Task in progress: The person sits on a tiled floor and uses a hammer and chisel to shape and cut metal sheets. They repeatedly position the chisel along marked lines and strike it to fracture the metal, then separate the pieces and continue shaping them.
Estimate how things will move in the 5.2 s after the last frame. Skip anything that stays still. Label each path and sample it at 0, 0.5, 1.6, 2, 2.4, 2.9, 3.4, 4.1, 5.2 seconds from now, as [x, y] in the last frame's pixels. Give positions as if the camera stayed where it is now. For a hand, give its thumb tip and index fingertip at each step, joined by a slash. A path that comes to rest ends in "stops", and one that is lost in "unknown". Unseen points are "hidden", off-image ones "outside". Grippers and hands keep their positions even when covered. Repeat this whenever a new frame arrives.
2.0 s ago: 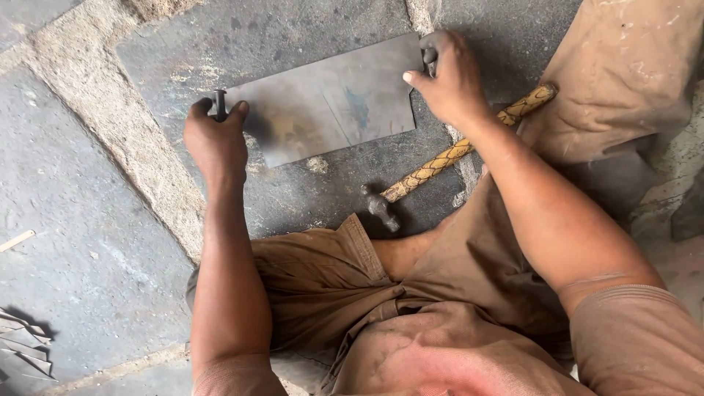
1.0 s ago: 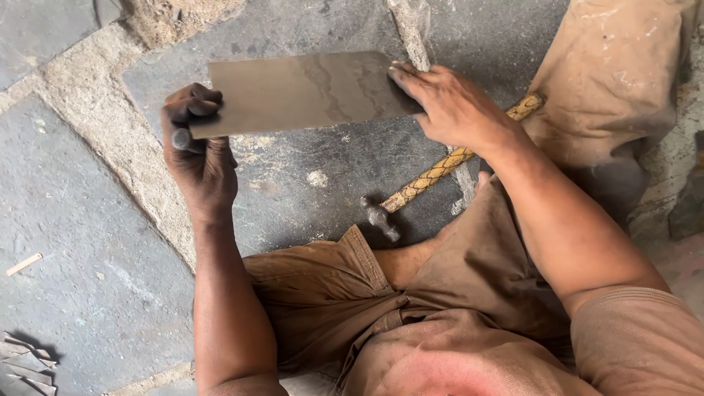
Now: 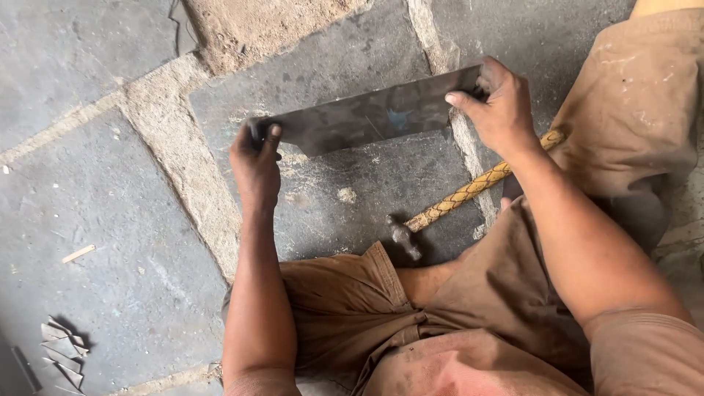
notched gray metal sheet: [372, 117] [369, 121] [301, 163] [294, 163] [292, 190] [319, 163] [351, 154] [370, 229] [370, 229]
ball-peen hammer with yellow patterned handle: [475, 187] [475, 187] [475, 187] [463, 176] [462, 161] [480, 171] [475, 170] [447, 157] [434, 168]
short dark steel chisel: [259, 131] [260, 135] [296, 151] [326, 150] [323, 161] [330, 142] [334, 146] [294, 232] [320, 197]
left hand: [280, 129]/[274, 127] [281, 128]/[278, 129] [323, 170]/[298, 134] [347, 176]/[302, 117] [340, 162]/[294, 153] [358, 153]/[298, 133] [339, 177]/[336, 101] [289, 219]/[296, 215] [327, 194]/[322, 188]
right hand: [447, 96]/[460, 79] [426, 113]/[486, 58] [452, 214]/[456, 175] [451, 190]/[429, 171] [452, 199]/[445, 159] [458, 218]/[452, 188] [452, 221]/[451, 191] [405, 208]/[413, 172] [423, 239]/[431, 212]

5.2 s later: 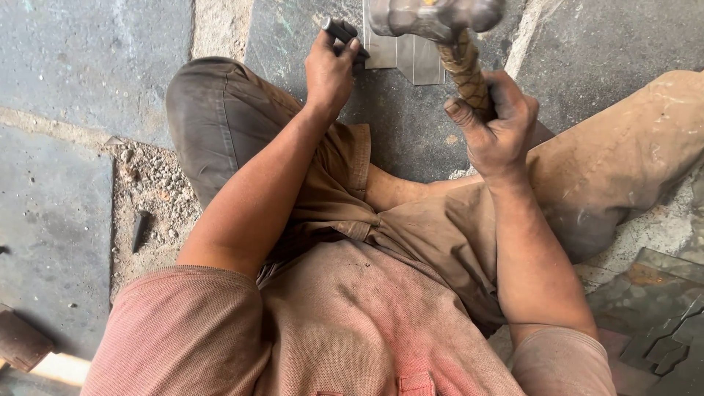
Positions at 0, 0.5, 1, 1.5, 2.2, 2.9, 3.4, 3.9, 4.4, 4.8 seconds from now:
ball-peen hammer with yellow patterned handle: [471, 82] [559, 94] [465, 67] [495, 81] [561, 125] [547, 81] [590, 116] [499, 88] [569, 77] [614, 108]
short dark steel chisel: [344, 37] [355, 37] [363, 38] [378, 42] [384, 50] [401, 50] [406, 55] [409, 53] [427, 39] [430, 38]
left hand: [355, 37]/[351, 31] [367, 43]/[357, 40] [378, 44]/[371, 38] [385, 44]/[378, 39] [390, 51]/[388, 45] [407, 46]/[404, 44] [407, 46]/[405, 53] [415, 54]/[413, 31] [438, 47]/[433, 34] [438, 49]/[433, 41]
right hand: [448, 105]/[465, 92] [500, 107]/[520, 101] [464, 84]/[473, 42] [473, 88]/[496, 59] [520, 107]/[538, 103] [513, 96]/[550, 66] [548, 106]/[581, 98] [505, 103]/[515, 66] [538, 80]/[560, 74] [571, 105]/[587, 100]

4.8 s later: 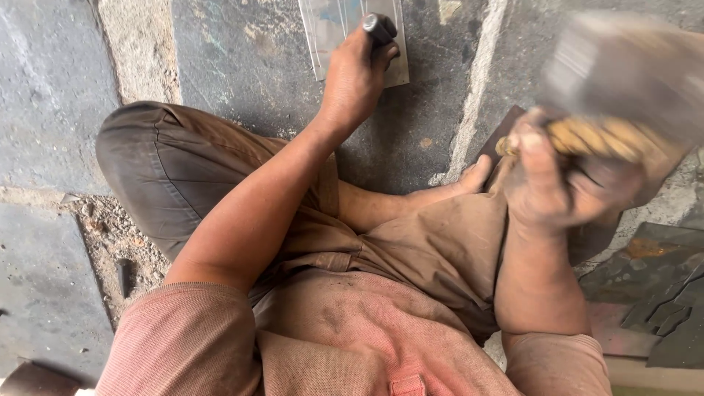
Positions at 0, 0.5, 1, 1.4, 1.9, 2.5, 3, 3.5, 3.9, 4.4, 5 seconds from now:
notched gray metal sheet: [350, 20] [350, 20] [373, 42] [372, 51] stops
ball-peen hammer with yellow patterned handle: [583, 137] [519, 94] [497, 57] [502, 52] [476, 5] [483, 49] [399, 35] [440, 33] [504, 61] [431, 49] [468, 46]
short dark steel chisel: [380, 33] [376, 30] [388, 95] outside outside outside outside outside outside outside outside
left hand: [391, 46]/[385, 35] [382, 41]/[374, 26] [392, 99]/[384, 95] outside outside outside outside outside outside outside outside
right hand: [534, 135]/[552, 128] [510, 103]/[522, 75] [482, 56]/[501, 28] [477, 57]/[512, 33] [462, 17]/[467, 32] [461, 88]/[446, 51] [385, 38]/[398, 32] [436, 53]/[431, 55] [487, 97]/[471, 60] [422, 45]/[437, 45] [468, 48]/[467, 52]

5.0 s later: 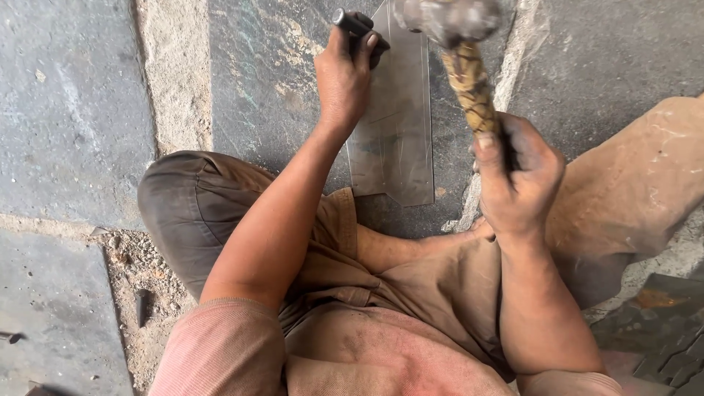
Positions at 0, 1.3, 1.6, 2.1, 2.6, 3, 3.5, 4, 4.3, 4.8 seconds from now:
notched gray metal sheet: [389, 110] [389, 110] [389, 110] [389, 110] [389, 110] [389, 110] [383, 104] [353, 85] [356, 126] [505, 208]
ball-peen hammer with yellow patterned handle: [481, 116] [525, 97] [622, 154] [487, 111] [475, 114] [506, 102] [528, 107] stops
short dark steel chisel: [360, 29] [392, 12] [399, 13] [380, 29] [366, 69] [360, 68] [364, 25] outside [210, 77] [308, 162]
left hand: [370, 35]/[364, 22] [402, 20]/[395, 6] [410, 23]/[402, 11] [392, 32]/[385, 27] [374, 64]/[363, 74] [372, 58]/[368, 70] [381, 35]/[362, 28] outside/[289, 5] [218, 68]/[245, 74] [307, 146]/[322, 164]
right hand: [483, 133]/[481, 129] [528, 117]/[524, 111] [610, 178]/[592, 145] [480, 109]/[490, 109] [456, 102]/[474, 120] [481, 80]/[511, 87] [401, 147]/[410, 125] [380, 146]/[412, 97] [407, 150]/[413, 131] [528, 262]/[525, 244]

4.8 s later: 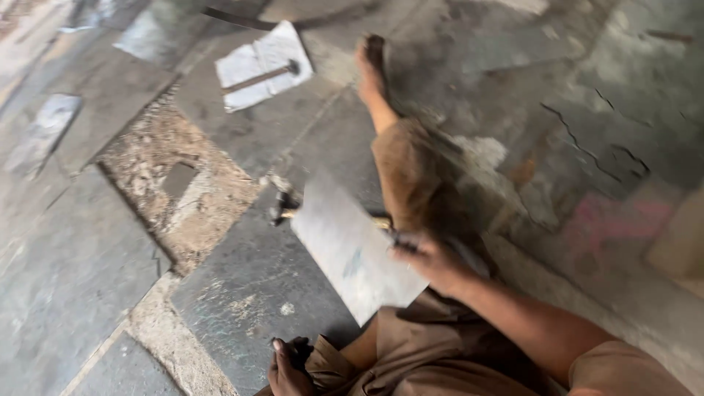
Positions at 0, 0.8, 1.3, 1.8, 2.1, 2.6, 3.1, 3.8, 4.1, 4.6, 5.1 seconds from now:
short dark steel chisel: [288, 349] [297, 337] [296, 325] [306, 322] [304, 322] [302, 321] [303, 321] [306, 324] stops
left hand: [275, 341]/[300, 342] [291, 327]/[298, 325] [304, 329]/[299, 317] [315, 325]/[310, 315] [314, 324]/[310, 315] [312, 322]/[309, 316] [311, 320]/[309, 316] [312, 333]/[310, 315] [314, 330]/[309, 315] [315, 331]/[310, 317] [314, 328]/[314, 321]
right hand: [393, 252]/[391, 248] [373, 133]/[371, 137] [360, 145]/[339, 126] [369, 129]/[348, 111] [362, 139]/[342, 122] [370, 132]/[345, 121] [371, 132]/[346, 120] [369, 133]/[343, 124] [368, 133]/[342, 125] [368, 134]/[342, 125] [369, 140]/[343, 128]

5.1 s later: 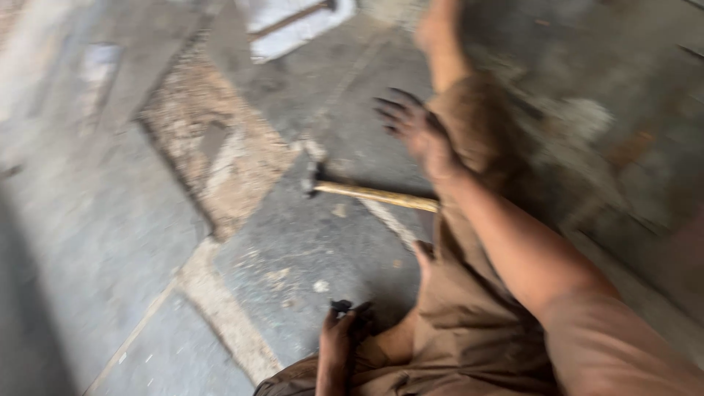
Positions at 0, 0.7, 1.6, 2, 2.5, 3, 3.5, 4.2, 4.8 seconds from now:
right hand: [424, 113]/[390, 90] [411, 116]/[384, 96] [426, 95]/[399, 95] [424, 96]/[397, 96] [420, 95]/[394, 95] [421, 96]/[393, 91] [420, 96]/[393, 94] [460, 81]/[449, 95] [636, 211]/[703, 217]

